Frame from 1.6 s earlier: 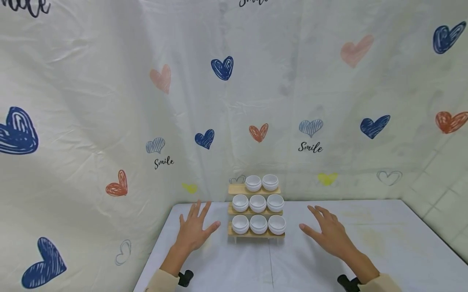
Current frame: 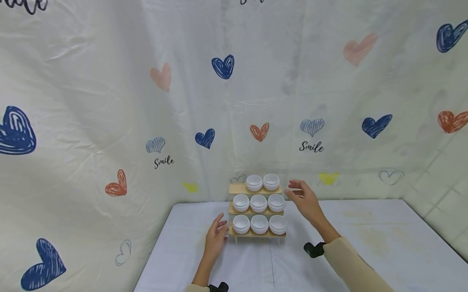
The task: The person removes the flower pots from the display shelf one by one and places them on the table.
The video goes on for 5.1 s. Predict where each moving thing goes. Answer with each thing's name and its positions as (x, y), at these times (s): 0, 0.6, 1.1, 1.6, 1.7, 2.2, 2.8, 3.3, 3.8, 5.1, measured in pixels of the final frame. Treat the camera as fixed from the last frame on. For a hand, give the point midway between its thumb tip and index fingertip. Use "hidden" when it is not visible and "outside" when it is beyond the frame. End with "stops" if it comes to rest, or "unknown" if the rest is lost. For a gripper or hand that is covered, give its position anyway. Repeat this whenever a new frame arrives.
small white flower pot: (271, 182) (271, 182) (271, 182) (271, 182) (271, 182) (271, 182) (271, 182) (272, 183) (273, 183) (283, 183)
left hand: (231, 220) (234, 225) (238, 225) stops
right hand: (294, 185) (288, 182) (284, 180) (281, 180) (280, 180) (279, 180) (277, 181) (278, 181) (279, 182) (289, 182)

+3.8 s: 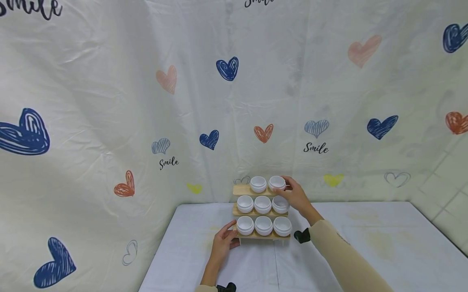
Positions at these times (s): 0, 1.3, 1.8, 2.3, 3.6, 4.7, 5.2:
small white flower pot: (277, 184) (287, 184) (293, 187) (296, 190) (300, 202) (302, 208) (302, 210)
right hand: (283, 183) (293, 183) (299, 185) (302, 188) (305, 201) (308, 208) (308, 210)

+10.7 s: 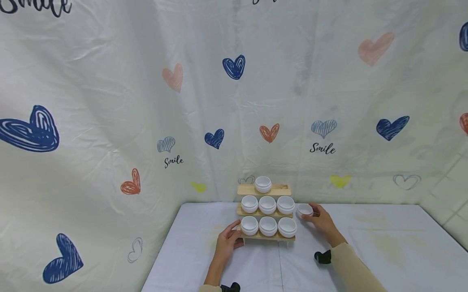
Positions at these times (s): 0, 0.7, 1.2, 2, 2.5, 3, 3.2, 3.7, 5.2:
right hand: (313, 210) (323, 209) (306, 189) (284, 180) (277, 179) (271, 180) stops

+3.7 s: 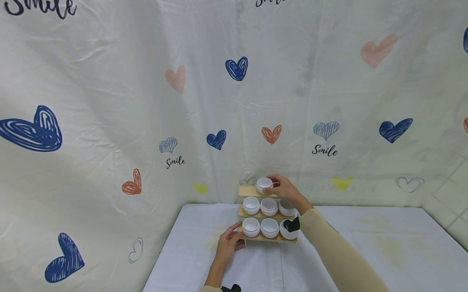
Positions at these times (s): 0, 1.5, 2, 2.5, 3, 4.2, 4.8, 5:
small white flower pot: (265, 186) (266, 184) (269, 183) (273, 181) (277, 181) (282, 182) (286, 182) (289, 183)
right hand: (271, 184) (272, 184) (275, 182) (278, 180) (282, 180) (288, 181) (292, 181) (295, 181)

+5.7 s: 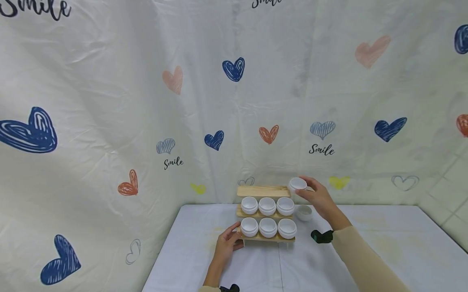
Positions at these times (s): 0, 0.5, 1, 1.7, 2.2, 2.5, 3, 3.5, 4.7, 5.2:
small white flower pot: (298, 186) (302, 189) (306, 193) (310, 198) (314, 201) (316, 202) (319, 203) (322, 206) (323, 210) (323, 212)
right hand: (304, 184) (308, 187) (312, 190) (315, 196) (319, 199) (322, 201) (325, 202) (329, 205) (331, 209) (330, 210)

